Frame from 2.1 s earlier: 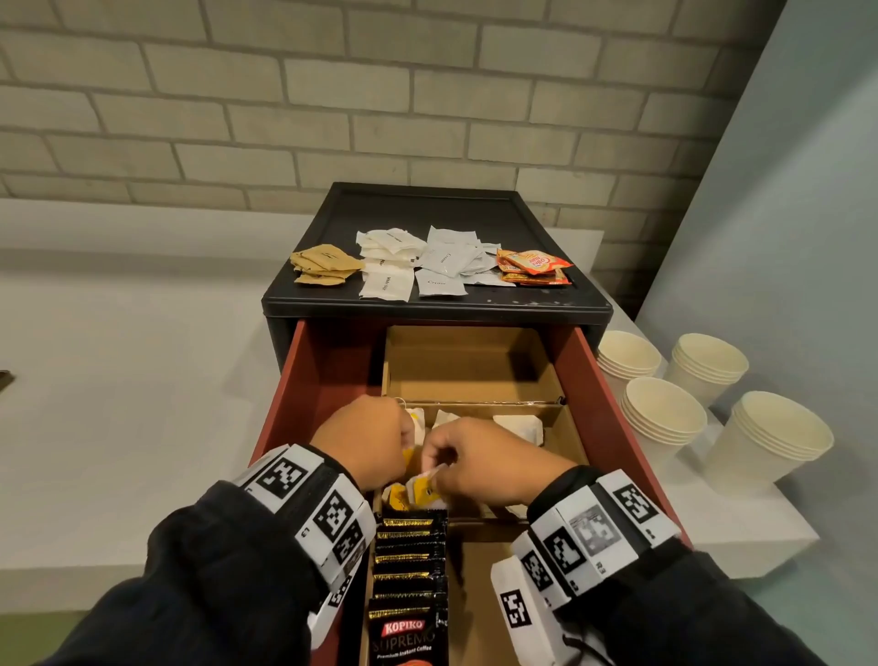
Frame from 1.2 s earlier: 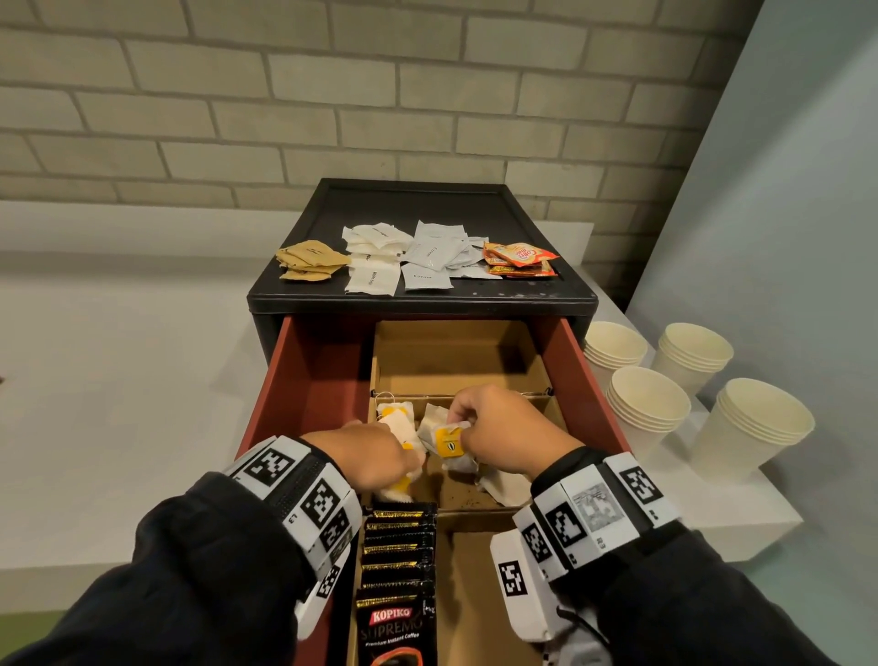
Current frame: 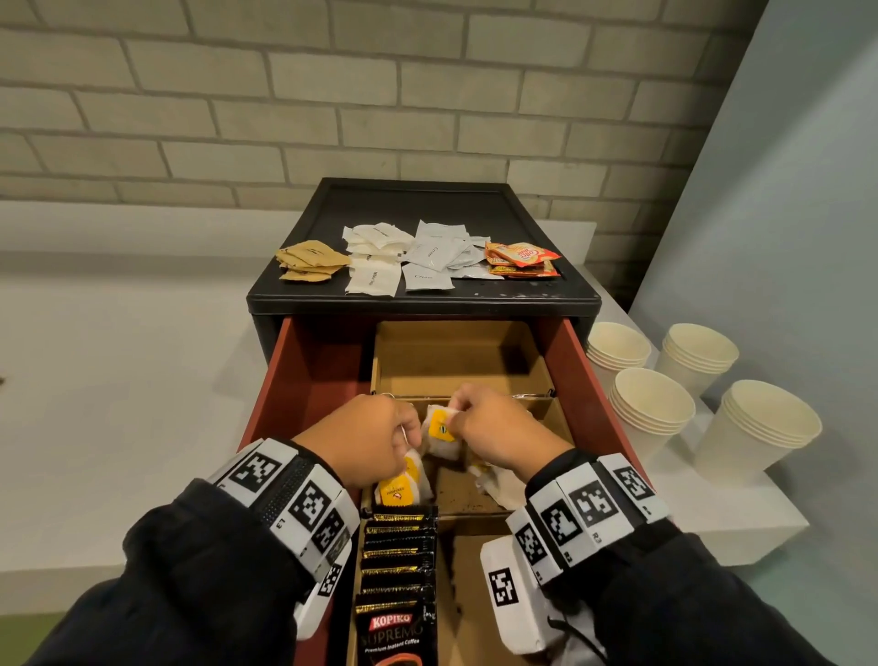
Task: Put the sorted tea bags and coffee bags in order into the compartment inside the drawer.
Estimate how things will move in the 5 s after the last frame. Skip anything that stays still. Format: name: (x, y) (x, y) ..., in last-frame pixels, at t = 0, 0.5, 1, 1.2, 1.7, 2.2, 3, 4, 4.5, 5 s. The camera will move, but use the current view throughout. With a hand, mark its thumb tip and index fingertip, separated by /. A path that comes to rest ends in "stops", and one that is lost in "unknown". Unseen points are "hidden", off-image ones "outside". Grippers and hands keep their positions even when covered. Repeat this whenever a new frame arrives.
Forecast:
tea bag with yellow tag: (440, 430) (437, 441) (410, 468) (393, 473) (393, 473) (393, 473) (393, 473) hidden hidden hidden
tea bag with yellow tag: hidden hidden hidden (445, 464) (446, 438) (442, 430) (457, 402) (429, 395) (400, 428) hidden
left hand: (398, 449)/(420, 450) (413, 467)/(433, 471) (392, 441)/(380, 410) (389, 423)/(384, 409) (419, 393)/(398, 417) (388, 446)/(407, 444) (389, 407)/(389, 399) (397, 443)/(391, 439) (401, 393)/(411, 403) (386, 438)/(386, 445)
right hand: (446, 418)/(445, 421) (453, 434)/(441, 436) (423, 451)/(415, 461) (462, 437)/(442, 447) (454, 426)/(439, 438) (458, 408)/(439, 415) (475, 398)/(452, 403) (449, 394)/(428, 401) (436, 434)/(424, 443) (455, 427)/(448, 433)

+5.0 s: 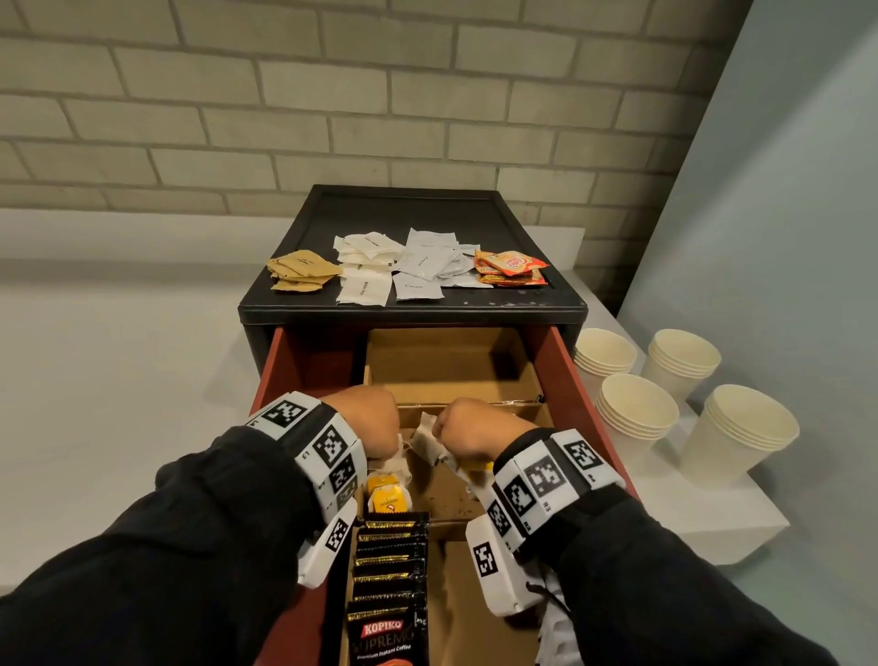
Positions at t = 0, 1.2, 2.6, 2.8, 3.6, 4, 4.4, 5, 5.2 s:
tea bag with yellow tag: (491, 493) (491, 493) (491, 493) (491, 493) (491, 493) (491, 493) (476, 485) (433, 487) (438, 492)
left hand: (377, 446)/(378, 452) (422, 465)/(385, 464) (380, 444)/(385, 449) (390, 444)/(395, 440) (385, 401)/(376, 401) (396, 448)/(394, 448) (422, 473)/(428, 455) (411, 483)/(425, 466) (430, 488)/(450, 464)
right hand: (446, 433)/(440, 440) (431, 430)/(424, 430) (482, 454)/(475, 454) (472, 420)/(471, 426) (423, 400)/(389, 390) (488, 459)/(495, 461) (495, 474)/(486, 465) (437, 446)/(425, 452) (466, 463)/(476, 464)

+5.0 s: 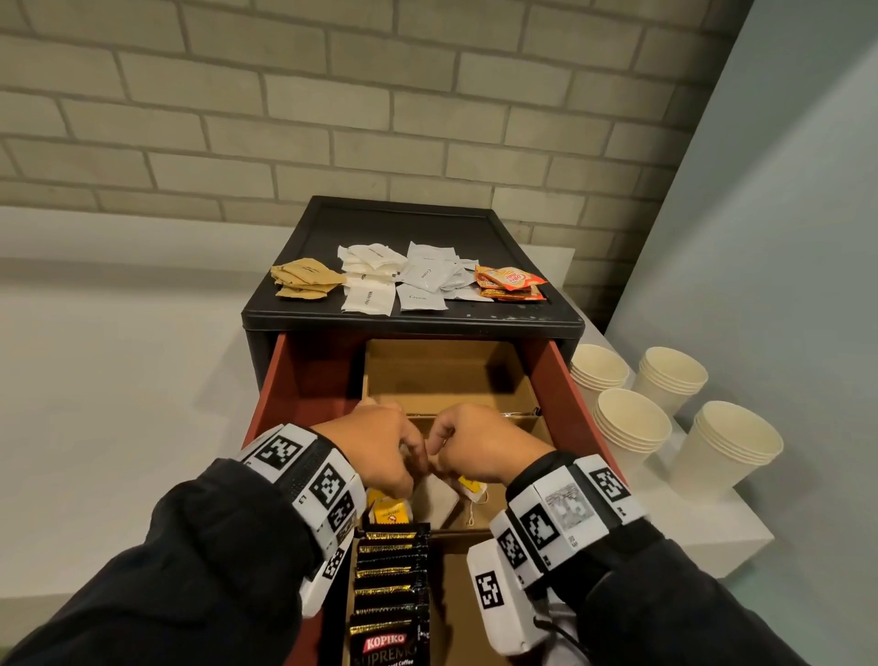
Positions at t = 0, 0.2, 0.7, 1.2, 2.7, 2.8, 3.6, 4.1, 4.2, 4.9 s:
tea bag with yellow tag: (471, 488) (472, 482) (474, 470) (476, 459) hidden hidden hidden hidden hidden hidden
tea bag with yellow tag: (436, 497) (440, 502) (442, 502) (436, 509) (433, 494) (435, 492) (419, 468) stops
tea bag with yellow tag: hidden hidden hidden hidden (482, 445) (482, 445) (466, 476) (420, 508) stops
left hand: (412, 493)/(426, 477) (430, 499)/(450, 475) (432, 501)/(438, 476) (430, 479)/(437, 479) (448, 496)/(431, 465) (440, 512)/(422, 477) (420, 457)/(402, 456) (400, 442)/(386, 450) (405, 437)/(388, 446) (411, 388)/(418, 391)
right hand: (439, 457)/(427, 462) (466, 474)/(474, 475) (464, 465)/(473, 474) (492, 423)/(478, 426) (495, 444)/(499, 456) (495, 446)/(497, 447) (484, 445)/(485, 457) (456, 496)/(450, 508) (452, 504)/(444, 514) (450, 414)/(436, 406)

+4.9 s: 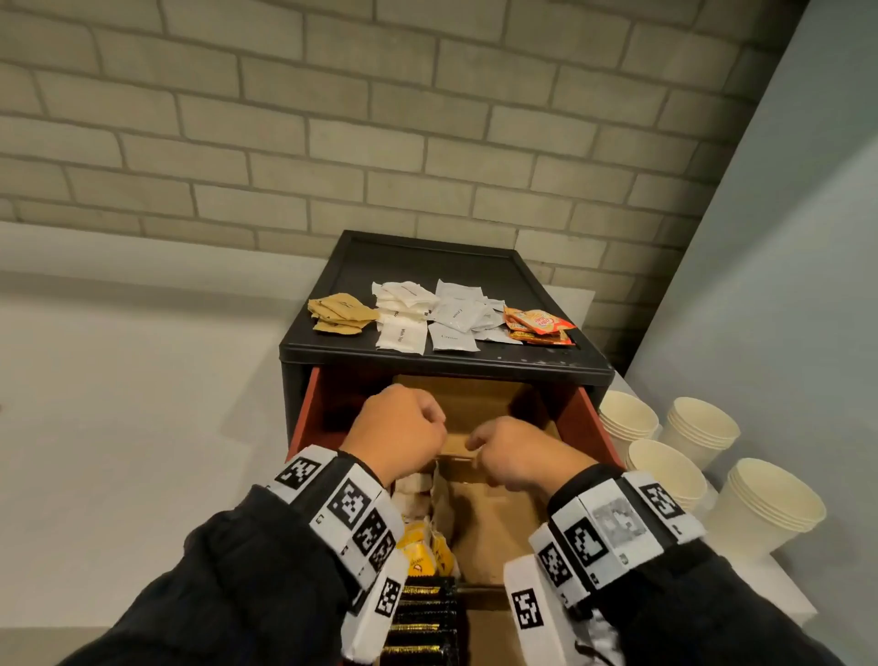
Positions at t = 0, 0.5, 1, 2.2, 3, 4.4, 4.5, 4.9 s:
bunch of brown sugar packets: (342, 313) (347, 321) (353, 330) (369, 328) (423, 320) (464, 403) stops
left hand: (439, 427)/(447, 431) (358, 353)/(368, 296) (343, 346)/(339, 329) (367, 346)/(374, 323) (405, 341)/(431, 318) (455, 385)/(484, 394) (450, 377)/(489, 393) (464, 405)/(473, 396)
right hand: (477, 456)/(462, 446) (449, 330)/(419, 318) (446, 347)/(420, 344) (455, 380)/(431, 368) (453, 379)/(468, 293) (487, 397)/(487, 390) (504, 378)/(501, 367) (492, 385)/(489, 376)

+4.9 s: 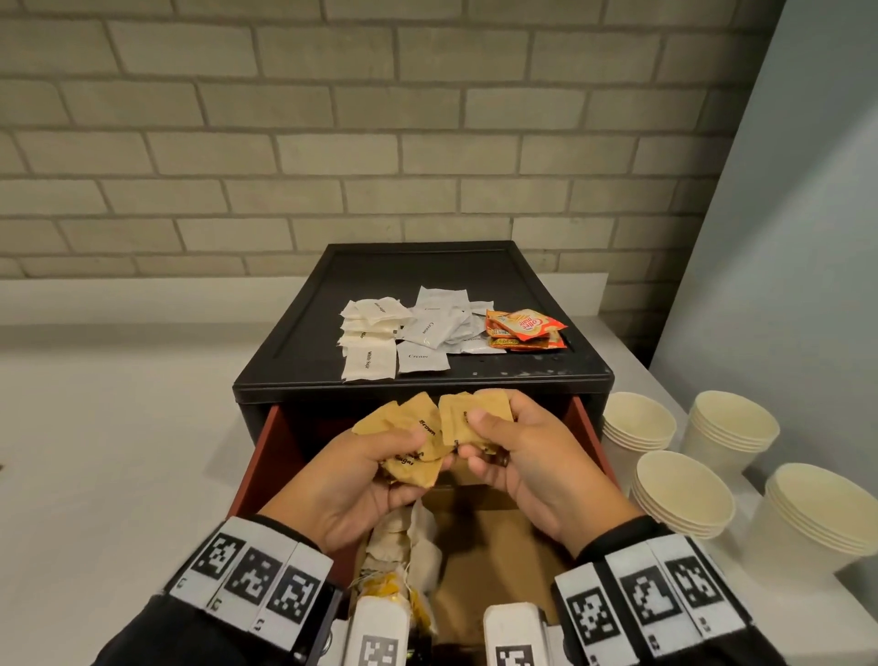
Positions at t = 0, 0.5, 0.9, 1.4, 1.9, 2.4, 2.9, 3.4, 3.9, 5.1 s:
bunch of brown sugar packets: (431, 431) (445, 449) (463, 436) (454, 451) (446, 445) (439, 480) (432, 463) (461, 463) (456, 496) (542, 497)
left hand: (428, 438)/(445, 423) (464, 459)/(464, 446) (446, 481)/(461, 440) (414, 406)/(461, 409) (413, 402)/(455, 422) (439, 435)/(460, 456) (421, 432)/(459, 450) (441, 439)/(490, 467) (458, 441)/(500, 482) (531, 518)/(547, 495)
right hand: (462, 411)/(459, 401) (449, 430)/(444, 426) (496, 402)/(481, 394) (472, 436)/(459, 428) (467, 425)/(459, 428) (451, 441)/(429, 447) (424, 485)/(426, 426) (419, 498)/(440, 448) (427, 534)/(427, 451) (679, 527)/(617, 479)

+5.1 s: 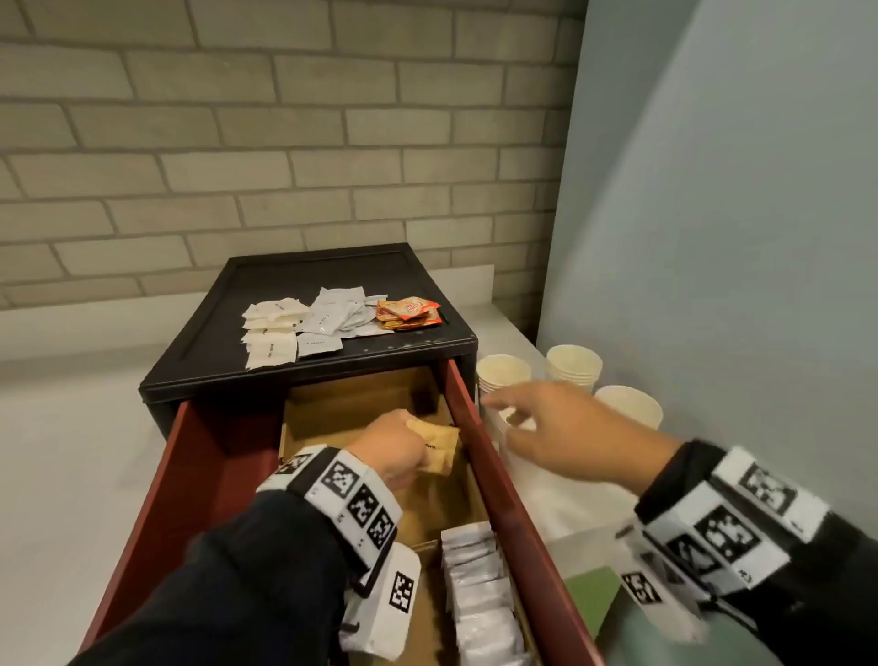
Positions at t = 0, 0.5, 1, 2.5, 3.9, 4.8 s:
bunch of brown sugar packets: (435, 445) (432, 452) (432, 473) (432, 473) (432, 473) hidden
bunch of cream-white sugar packets: (273, 331) (273, 331) (273, 331) (250, 333) (254, 359) (226, 378)
left hand: (421, 458)/(431, 436) (426, 469)/(413, 424) (418, 467)/(407, 418) (253, 368)/(234, 353) (247, 358)/(261, 364) (220, 332)/(241, 341)
right hand: (501, 425)/(464, 404) (483, 477)/(467, 427) (472, 477)/(475, 468) (235, 346)/(251, 333) (257, 394)/(237, 314) (216, 380)/(191, 346)

